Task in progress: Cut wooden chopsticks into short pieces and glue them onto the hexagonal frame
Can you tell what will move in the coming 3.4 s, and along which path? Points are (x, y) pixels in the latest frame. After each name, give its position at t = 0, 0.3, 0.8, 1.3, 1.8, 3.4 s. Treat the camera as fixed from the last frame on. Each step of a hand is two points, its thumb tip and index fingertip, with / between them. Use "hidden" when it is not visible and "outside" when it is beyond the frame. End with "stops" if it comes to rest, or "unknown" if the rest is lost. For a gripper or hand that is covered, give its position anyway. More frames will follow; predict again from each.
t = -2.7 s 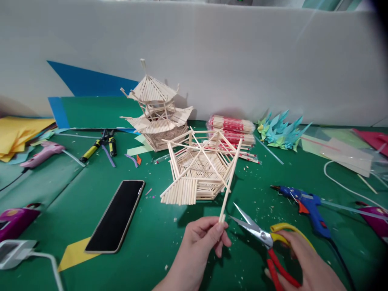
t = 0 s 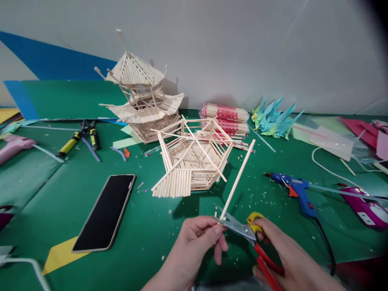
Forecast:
long wooden chopstick: (235, 185) (239, 186) (246, 192) (250, 197) (236, 196) (235, 190)
left hand: (224, 224)/(228, 236) (224, 226)/(228, 240) (225, 229)/(229, 249) (227, 232)/(224, 260) (230, 227)/(233, 237) (230, 212)/(231, 225)
right hand: (261, 263)/(249, 229) (262, 262)/(250, 228) (265, 265)/(251, 233) (261, 268)/(249, 237) (263, 268)/(249, 253) (260, 261)/(247, 246)

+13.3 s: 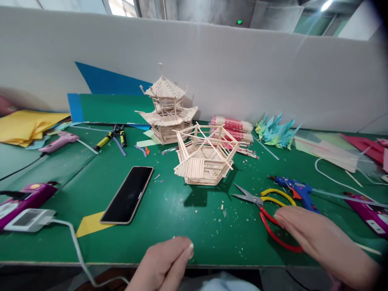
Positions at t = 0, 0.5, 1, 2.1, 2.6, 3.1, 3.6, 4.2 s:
long wooden chopstick: hidden (246, 192) (214, 193) (217, 206) (216, 208) (212, 219) (217, 205) (219, 214)
short chopstick piece: hidden (203, 208) (199, 196) (212, 196) (214, 199) (217, 201) (217, 201) (221, 204)
short chopstick piece: hidden (201, 207) hidden (210, 196) stops
right hand: (272, 226)/(264, 230) (237, 189)/(230, 186) (201, 193)/(203, 199) (220, 190)/(214, 196) (255, 182)/(255, 186) (219, 200)/(211, 204) (219, 201)/(210, 202) (222, 193)/(218, 204)

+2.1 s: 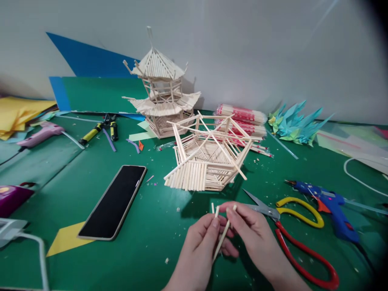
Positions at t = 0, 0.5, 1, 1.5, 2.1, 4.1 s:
long wooden chopstick: (224, 234) (222, 232) (217, 250) (224, 228) (226, 245) (253, 220)
short chopstick piece: (216, 216) (219, 217) (223, 222) (224, 221) (229, 229) hidden
left hand: (225, 217)/(231, 231) (226, 219)/(231, 227) (229, 223)/(234, 242) (232, 225)/(236, 239) (234, 228)/(236, 251) (268, 244)/(268, 257)
right hand: (228, 210)/(219, 216) (276, 198)/(276, 205) (227, 222)/(215, 224) (227, 225)/(214, 223) (231, 214)/(225, 227) unknown

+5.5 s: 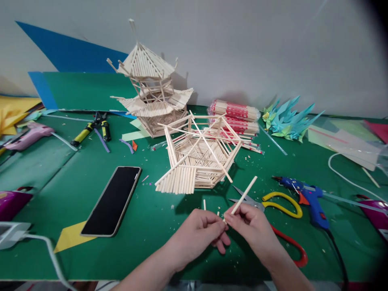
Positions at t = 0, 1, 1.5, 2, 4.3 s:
short chopstick piece: (222, 227) (221, 226) (222, 224) hidden (214, 221)
left hand: (231, 223)/(234, 243) (231, 226)/(233, 244) (230, 222)/(233, 239) (235, 226)/(236, 244) (211, 227)/(220, 222)
right hand: (225, 213)/(227, 221) (226, 212)/(228, 227) (224, 216)/(226, 228) (228, 220)/(228, 233) unknown

